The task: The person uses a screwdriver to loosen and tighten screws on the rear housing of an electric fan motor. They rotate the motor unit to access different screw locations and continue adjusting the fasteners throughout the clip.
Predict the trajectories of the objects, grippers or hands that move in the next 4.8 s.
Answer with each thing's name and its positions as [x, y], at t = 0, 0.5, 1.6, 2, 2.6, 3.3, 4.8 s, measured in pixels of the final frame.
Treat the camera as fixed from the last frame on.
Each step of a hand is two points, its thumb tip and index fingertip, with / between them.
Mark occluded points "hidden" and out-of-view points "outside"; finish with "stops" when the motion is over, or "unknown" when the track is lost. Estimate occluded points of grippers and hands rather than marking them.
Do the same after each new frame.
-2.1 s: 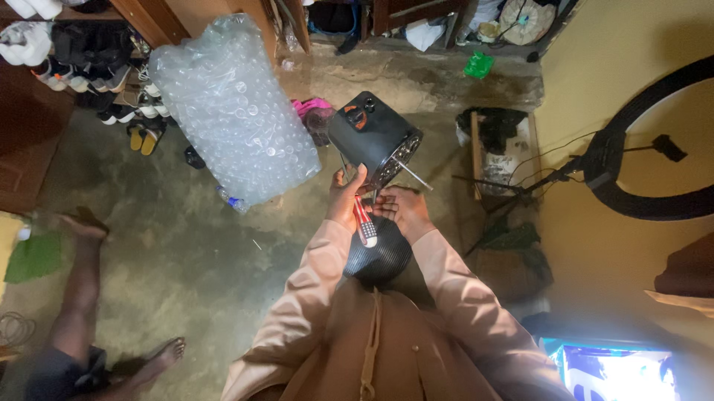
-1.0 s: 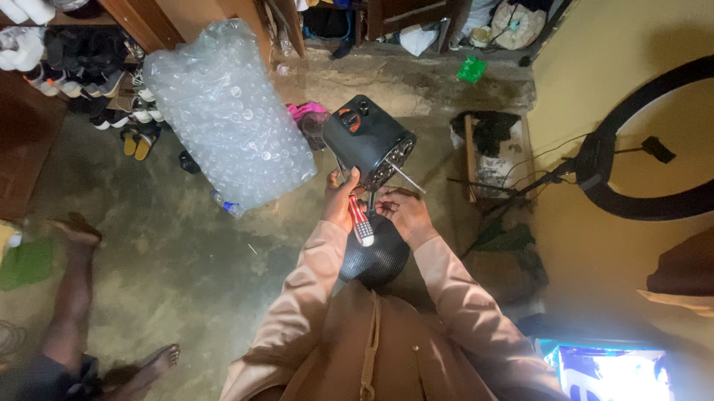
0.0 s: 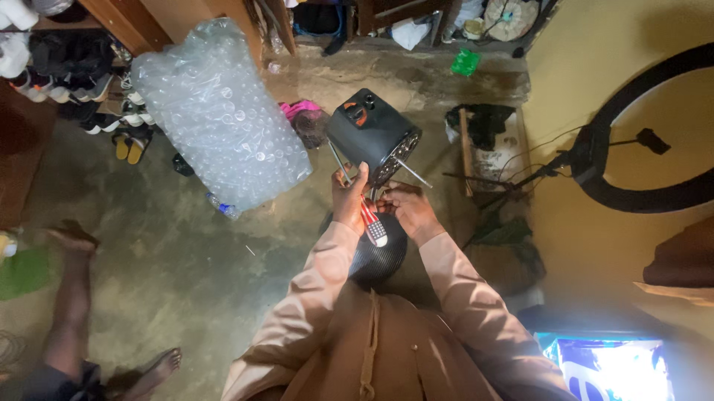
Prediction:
black fan motor housing with orange dial: [371, 133] [375, 134] [360, 142] stops
screwdriver with stars-and-stripes handle: [363, 207] [369, 210] [357, 218] stops
left hand: [363, 165]/[351, 164] [365, 169]/[358, 172] [359, 176]/[349, 186] stops
right hand: [389, 194]/[384, 188] [390, 199]/[385, 191] [378, 205]/[373, 196] [383, 201]/[380, 196] [378, 198]/[381, 195] [374, 199]/[372, 198] [378, 202]/[372, 199]

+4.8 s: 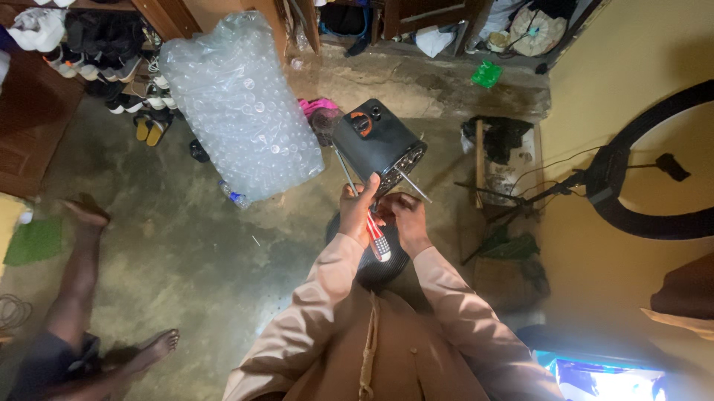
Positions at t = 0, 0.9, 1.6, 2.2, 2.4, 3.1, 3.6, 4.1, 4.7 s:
right hand: [390, 202]/[384, 199] [389, 207]/[383, 198] [389, 206]/[383, 200] [385, 199]/[382, 201] [384, 199]/[381, 200] [389, 202]/[383, 210] [386, 221]/[382, 217] [388, 204]/[382, 203] [389, 205]/[386, 202]

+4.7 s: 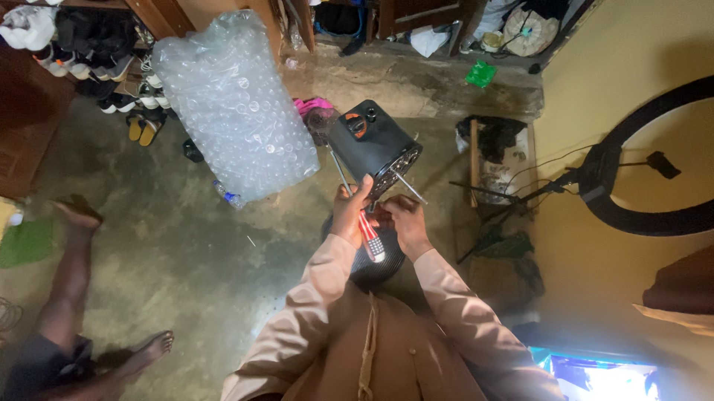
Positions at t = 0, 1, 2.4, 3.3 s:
screwdriver with stars-and-stripes handle: [363, 219] [356, 222] [362, 204] [348, 172]
left hand: [367, 178]/[360, 186] [371, 191]/[354, 176] [384, 199]/[356, 179] [382, 202]/[340, 128]
right hand: [385, 204]/[383, 201] [418, 207]/[434, 156] [430, 164]/[417, 149] [427, 163]/[415, 148]

